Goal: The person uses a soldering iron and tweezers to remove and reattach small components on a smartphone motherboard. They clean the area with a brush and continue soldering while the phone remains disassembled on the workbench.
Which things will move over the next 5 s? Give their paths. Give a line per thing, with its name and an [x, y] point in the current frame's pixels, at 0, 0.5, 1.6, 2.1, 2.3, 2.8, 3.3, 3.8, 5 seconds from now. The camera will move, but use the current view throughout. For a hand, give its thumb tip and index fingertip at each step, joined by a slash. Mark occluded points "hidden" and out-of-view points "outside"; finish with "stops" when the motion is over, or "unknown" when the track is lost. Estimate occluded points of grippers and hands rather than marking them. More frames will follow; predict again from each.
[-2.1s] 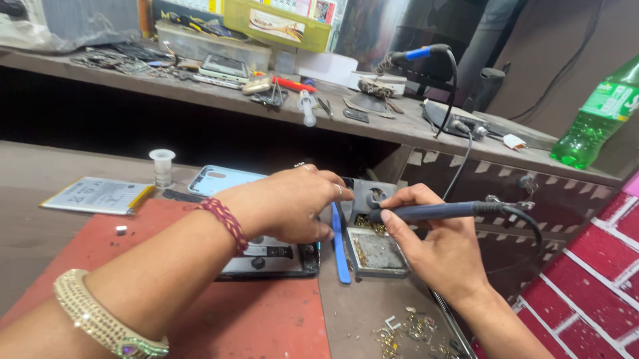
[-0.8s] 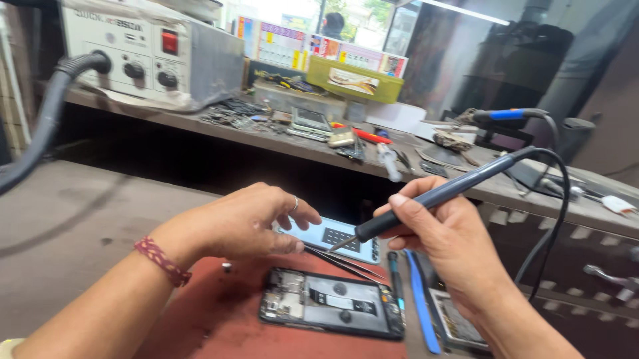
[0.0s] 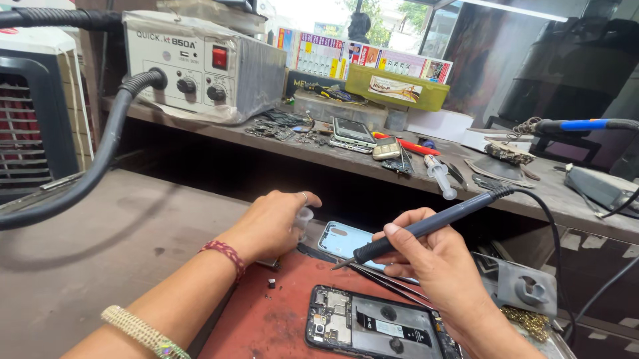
grey-blue soldering iron: [429, 225] [441, 225] [446, 224] [445, 225] [445, 225] [445, 225] [445, 225] [444, 225] [440, 228]
small translucent solder wire spool: [302, 223] [322, 222] [325, 235] [324, 235] [324, 235] [324, 235] [324, 236] [325, 237] [301, 222]
left hand: [298, 227]/[316, 205] [323, 227]/[343, 205] [312, 238]/[341, 225] [311, 237]/[339, 225] [311, 237]/[339, 226] [312, 238]/[340, 227] [311, 239]/[339, 228] [313, 240]/[340, 230] [302, 224]/[314, 204]
right hand: [392, 224]/[394, 230] [410, 219]/[410, 225] [416, 215]/[414, 222] [414, 217]/[412, 223] [415, 216]/[413, 223] [415, 217]/[412, 223] [414, 217]/[411, 223] [413, 217]/[411, 224] [409, 218]/[407, 227]

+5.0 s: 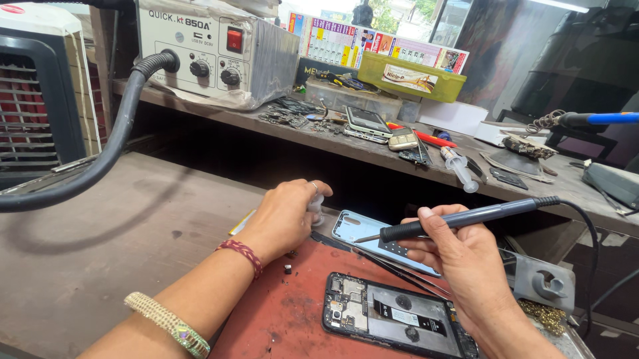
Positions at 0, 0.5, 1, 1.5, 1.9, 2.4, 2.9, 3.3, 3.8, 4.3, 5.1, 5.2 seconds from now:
grey-blue soldering iron: [459, 220] [461, 218] [455, 214] [449, 229] [445, 232] stops
left hand: [315, 213]/[328, 193] [322, 205]/[334, 188] [331, 281]/[342, 262] [312, 299]/[334, 273] [313, 301]/[339, 276] stops
right hand: [427, 209]/[424, 218] [430, 209]/[427, 214] [424, 220]/[421, 225] [416, 231]/[415, 231] [414, 233]/[412, 233] stops

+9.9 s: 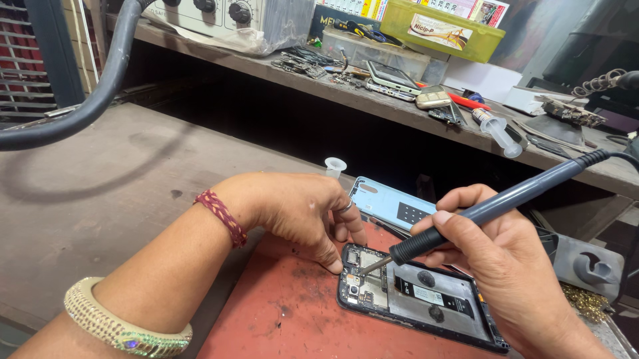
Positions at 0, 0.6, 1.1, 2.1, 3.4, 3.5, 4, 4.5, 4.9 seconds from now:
grey-blue soldering iron: [486, 211] [488, 211] [486, 212] [476, 214] [471, 215] stops
right hand: [444, 213]/[440, 210] [448, 212]/[445, 209] [446, 213]/[443, 210] [441, 213]/[436, 215] [433, 216]/[429, 212] [433, 215]/[430, 212] [432, 216]/[429, 211] [430, 216]/[429, 211] [435, 218]/[431, 210]

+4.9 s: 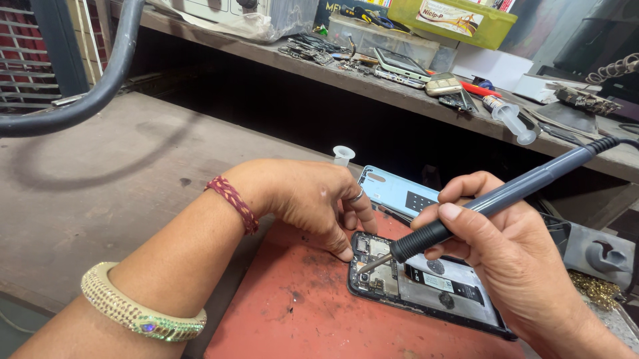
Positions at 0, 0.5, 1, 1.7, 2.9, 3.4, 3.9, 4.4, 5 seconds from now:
grey-blue soldering iron: [489, 204] [488, 204] [488, 203] [486, 204] [500, 212] stops
left hand: [341, 265]/[369, 240] [342, 264]/[370, 242] [341, 262]/[369, 242] [341, 262]/[369, 241] [344, 302]/[372, 237] [347, 305]/[377, 243] stops

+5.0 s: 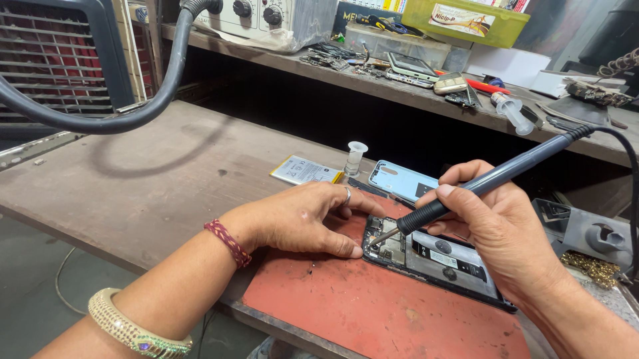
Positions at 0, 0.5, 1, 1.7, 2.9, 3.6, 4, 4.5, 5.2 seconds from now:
grey-blue soldering iron: [483, 184] [484, 184] [485, 184] [488, 182] outside outside outside outside outside
left hand: [357, 257]/[383, 214] [356, 257]/[382, 218] [357, 257]/[383, 217] [354, 257]/[382, 217] [532, 211]/[540, 199] [571, 223]/[591, 207] [575, 216]/[594, 202] [556, 227]/[580, 207] [476, 204]/[482, 199]
right hand: [446, 187]/[444, 182] [446, 187]/[446, 182] [448, 187]/[446, 181] [452, 183]/[449, 178] outside outside [619, 220]/[628, 219] [624, 221]/[623, 211] [585, 271]/[573, 261]

